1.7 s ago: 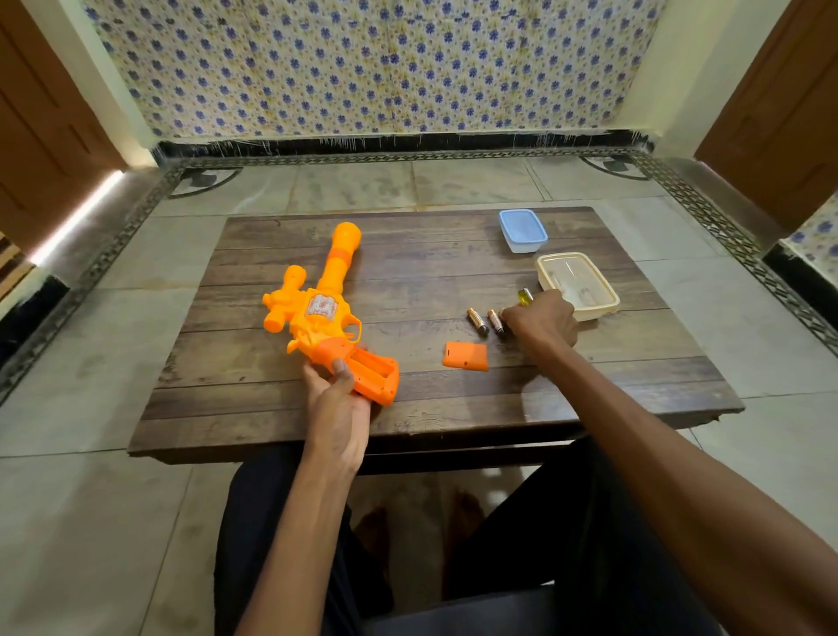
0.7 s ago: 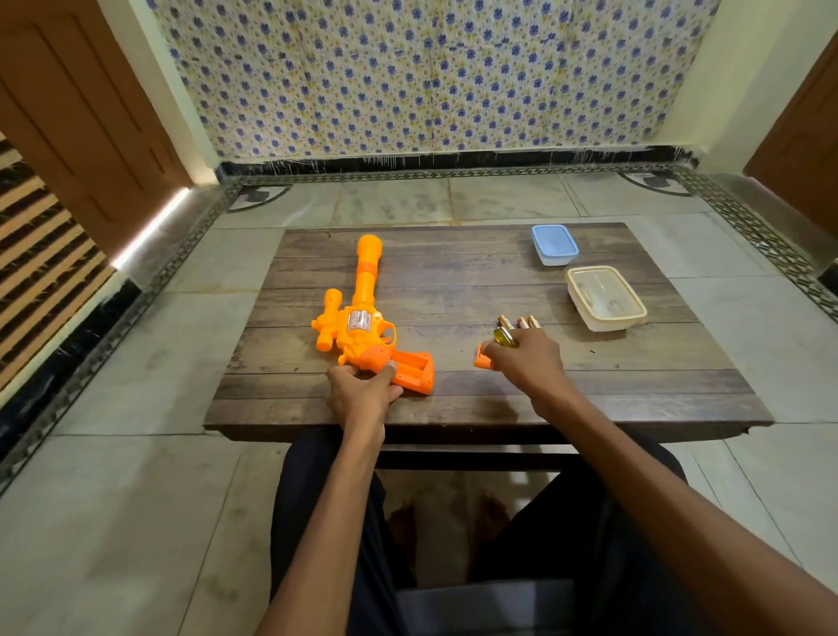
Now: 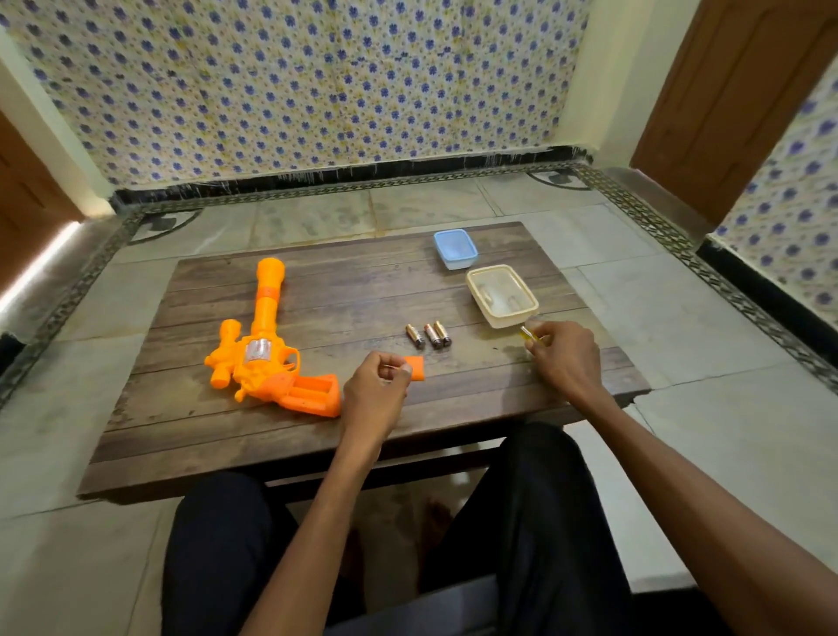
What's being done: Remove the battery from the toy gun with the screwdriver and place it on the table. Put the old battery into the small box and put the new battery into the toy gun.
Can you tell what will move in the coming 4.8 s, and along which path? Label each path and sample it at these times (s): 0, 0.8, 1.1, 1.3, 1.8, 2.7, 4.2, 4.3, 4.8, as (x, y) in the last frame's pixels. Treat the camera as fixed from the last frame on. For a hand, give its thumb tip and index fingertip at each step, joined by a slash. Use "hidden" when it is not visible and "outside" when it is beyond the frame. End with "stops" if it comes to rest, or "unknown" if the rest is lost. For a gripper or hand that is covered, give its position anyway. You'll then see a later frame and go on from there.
yellow screwdriver: (532, 338) (544, 351) stops
small white box: (456, 253) (456, 253) (452, 251) (445, 247) (383, 324) (362, 347) (280, 300) (286, 304) (323, 317)
blue lid: (456, 245) (456, 245) (450, 240) (443, 237) (381, 319) (359, 341) (341, 275) (349, 305) (359, 307)
left hand: (403, 365)/(405, 365) (417, 319)/(422, 318) (410, 303)/(416, 302) (404, 295)/(409, 294) (372, 304)/(366, 297) (356, 308)/(378, 318) (240, 288)/(264, 276) (247, 292)/(271, 281) (293, 301)/(318, 292)
right hand: (528, 340)/(528, 334) (475, 253)/(486, 249) (436, 251)/(464, 243) (431, 252)/(457, 237) (391, 351)/(388, 298) (363, 324)/(356, 300) (381, 279)/(377, 276) (385, 302)/(377, 301) (401, 302)/(418, 296)

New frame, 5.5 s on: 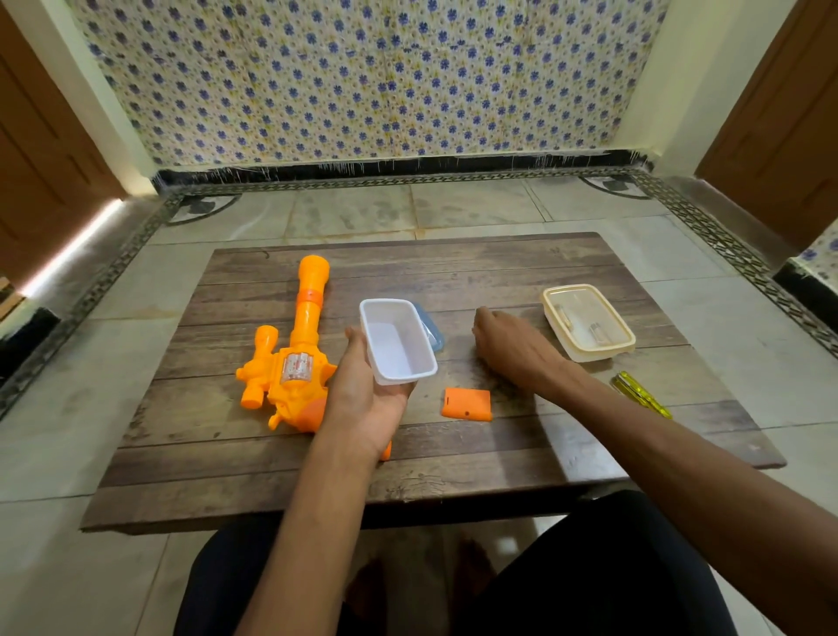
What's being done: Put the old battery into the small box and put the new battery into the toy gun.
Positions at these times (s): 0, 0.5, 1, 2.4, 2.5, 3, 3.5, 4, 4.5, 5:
small white box: (397, 341) (410, 353) (418, 346) (379, 338) (388, 335) (415, 326) (441, 318) (459, 326) (488, 295) (534, 254)
blue lid: (428, 328) (428, 328) (428, 328) (370, 310) (375, 311) (414, 310) (441, 314) (460, 322) (489, 290) (534, 246)
bunch of three AA batteries: hidden hidden (423, 349) hidden hidden hidden (431, 328) (460, 336) (479, 302) hidden
left hand: (362, 322)/(395, 314) (396, 327)/(430, 325) (406, 321)/(431, 314) (360, 317)/(373, 303) (376, 317)/(381, 300) (384, 314)/(396, 300) (394, 301)/(406, 304) (409, 251)/(435, 312) (454, 218)/(444, 270) (464, 269)/(472, 277)
right hand: (477, 324)/(483, 331) (404, 317)/(426, 333) (414, 292)/(395, 301) (380, 303)/(386, 326) (388, 303)/(384, 321) (430, 308)/(409, 288) (494, 253)/(466, 296) (502, 259)/(481, 303) (515, 267)/(518, 271) (567, 256)/(563, 257)

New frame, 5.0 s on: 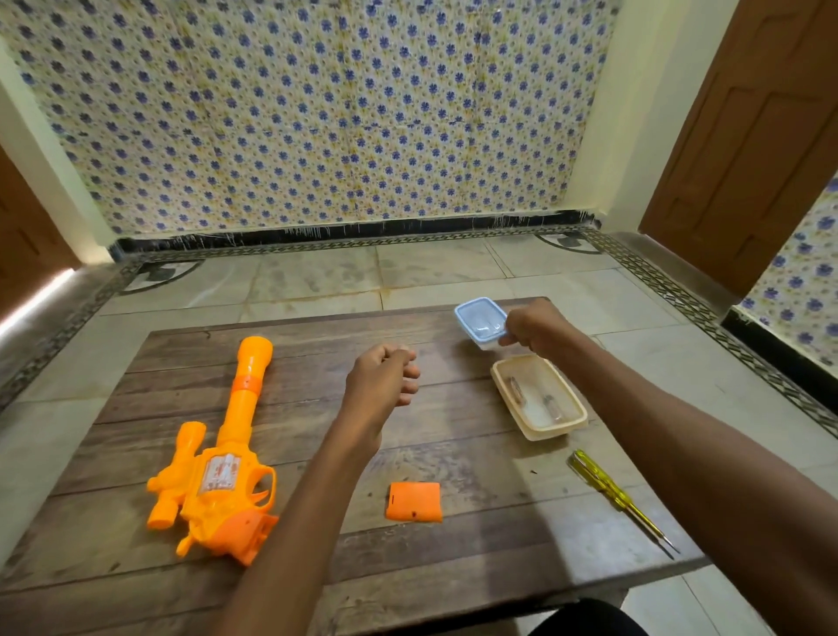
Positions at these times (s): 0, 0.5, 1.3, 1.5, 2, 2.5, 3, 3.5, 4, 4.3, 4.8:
small white box: (483, 327) (455, 331) stops
blue lid: (482, 319) (454, 323) stops
larger white box: (538, 399) (538, 399) (538, 399) (539, 406) (536, 406) (461, 514) (430, 522) (403, 470) (400, 468) (389, 460) (356, 451)
translucent beige lid: (540, 393) (540, 393) (540, 393) (542, 401) (541, 403) (468, 527) (429, 538) (398, 485) (395, 483) (391, 484) (451, 395)
black and gold AA battery: hidden hidden hidden hidden hidden hidden hidden hidden hidden (406, 446) (374, 434)
black and gold AA battery: hidden hidden hidden hidden hidden hidden hidden hidden hidden (387, 481) (365, 469)
black and gold AA battery: hidden hidden hidden hidden hidden hidden hidden hidden hidden (398, 487) (379, 474)
left hand: (406, 351)/(416, 359) (407, 368)/(415, 376) (396, 417)/(403, 426) (418, 438)/(424, 445) (463, 431)/(470, 442) (443, 455)/(482, 468) (428, 458)/(455, 478) (393, 430)/(428, 441) (387, 426)/(421, 438) (378, 425)/(407, 432) (345, 432)/(370, 417)
right hand: (515, 328)/(511, 329) (488, 335)/(481, 334) (505, 386)/(504, 391) (557, 390)/(582, 378) (566, 390)/(576, 401) (468, 428)/(459, 426) (427, 463)/(430, 423) (434, 449)/(444, 398) (428, 455)/(454, 427) (430, 447)/(457, 415) (500, 384)/(500, 382)

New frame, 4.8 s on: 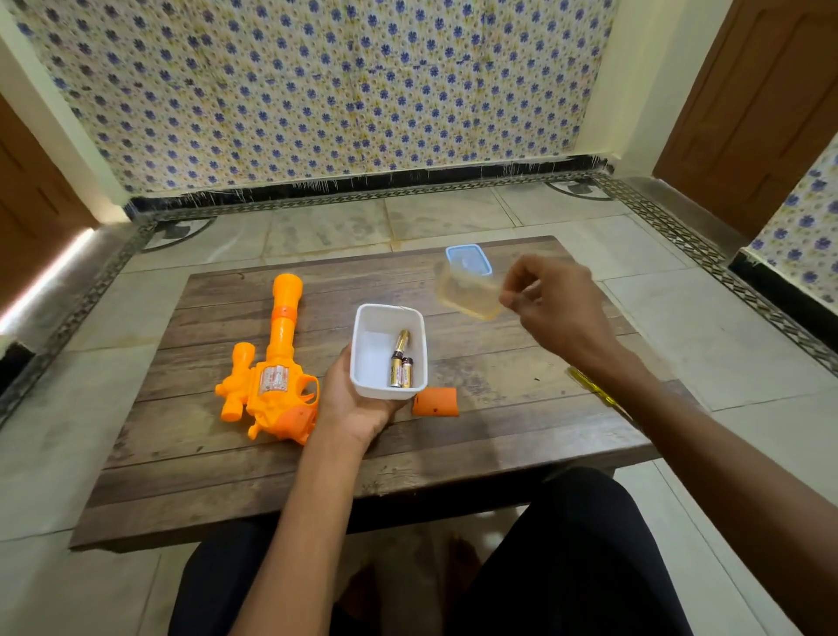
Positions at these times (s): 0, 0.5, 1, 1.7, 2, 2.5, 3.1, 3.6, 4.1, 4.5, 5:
orange toy gun: (276, 384) (276, 384) (276, 384) (276, 384) (276, 384) (276, 384) (276, 384) (276, 384) (276, 384) (273, 384) (265, 363)
larger white box: (389, 351) (399, 349) (412, 369) (390, 340) (391, 342) (400, 345) (444, 311) (436, 311) stops
translucent beige lid: (469, 291) (468, 341) (468, 341) (468, 341) (468, 341) (471, 336) (531, 314) stops
black and gold AA battery: (402, 342) (415, 341) (442, 345) (476, 349) (489, 351) hidden hidden hidden (384, 442) (372, 426) (356, 403)
left hand: (378, 340)/(397, 329) (384, 334)/(412, 330) (410, 366)/(419, 364) (387, 332)/(413, 320) (386, 336)/(411, 323) (374, 310)/(411, 322) (426, 291)/(424, 300) (407, 302)/(409, 312) (272, 403)/(277, 402) (266, 430)/(276, 435) (284, 381)/(300, 375)
right hand: (508, 297)/(508, 294) (467, 327)/(458, 328) (394, 391)/(418, 402) (503, 297)/(528, 311) (478, 361)/(478, 357) (479, 360)/(477, 357) (534, 340)/(529, 338) (491, 325)/(515, 354) (351, 458)/(368, 401) (332, 450)/(354, 428) (312, 421)/(321, 413)

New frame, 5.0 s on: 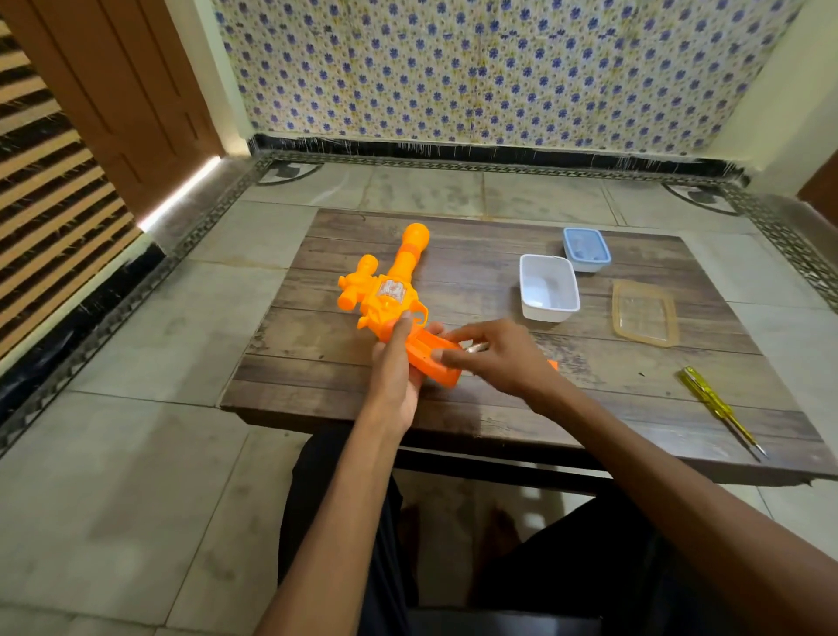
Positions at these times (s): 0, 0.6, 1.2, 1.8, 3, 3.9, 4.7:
black and gold AA battery: (477, 348) (517, 346) (512, 336) (466, 320) (442, 358) (445, 356) (441, 351)
black and gold AA battery: hidden (519, 329) hidden hidden hidden (477, 331) (432, 350)
right hand: (435, 354)/(441, 350) (522, 305)/(492, 330) (503, 312)/(488, 330) (464, 304)/(464, 320) (437, 345)/(422, 343) (473, 324)/(456, 327) (433, 351)/(423, 354)

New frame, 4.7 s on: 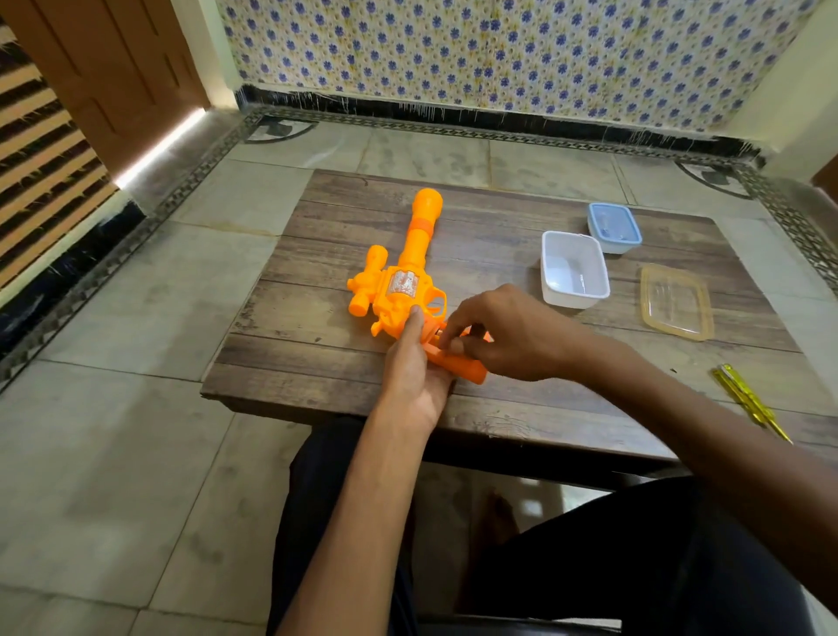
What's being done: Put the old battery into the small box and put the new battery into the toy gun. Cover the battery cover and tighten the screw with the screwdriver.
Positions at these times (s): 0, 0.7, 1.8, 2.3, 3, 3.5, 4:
black and gold AA battery: (455, 339) (451, 335) (463, 340) (455, 339) (465, 341) (467, 347) (474, 347)
black and gold AA battery: (449, 340) (447, 345) (456, 349) (449, 351) (458, 354) (459, 359) (465, 359)
black and gold AA battery: hidden hidden (457, 308) (458, 347) (461, 347) (464, 354) (470, 354)
orange battery cover: (560, 366) (560, 366) hidden hidden hidden (560, 360) (545, 332)
left hand: (418, 307)/(440, 308) (421, 310)/(435, 318) (424, 311)/(441, 311) (422, 312)/(442, 315) (429, 314)/(440, 316) (438, 320)/(446, 318) (440, 325)/(448, 320)
right hand: (451, 342)/(438, 344) (449, 353)/(479, 340) (456, 307)/(452, 291) (466, 357)/(477, 358) (484, 343)/(486, 354) (540, 366)/(555, 350) (535, 330)/(533, 306)

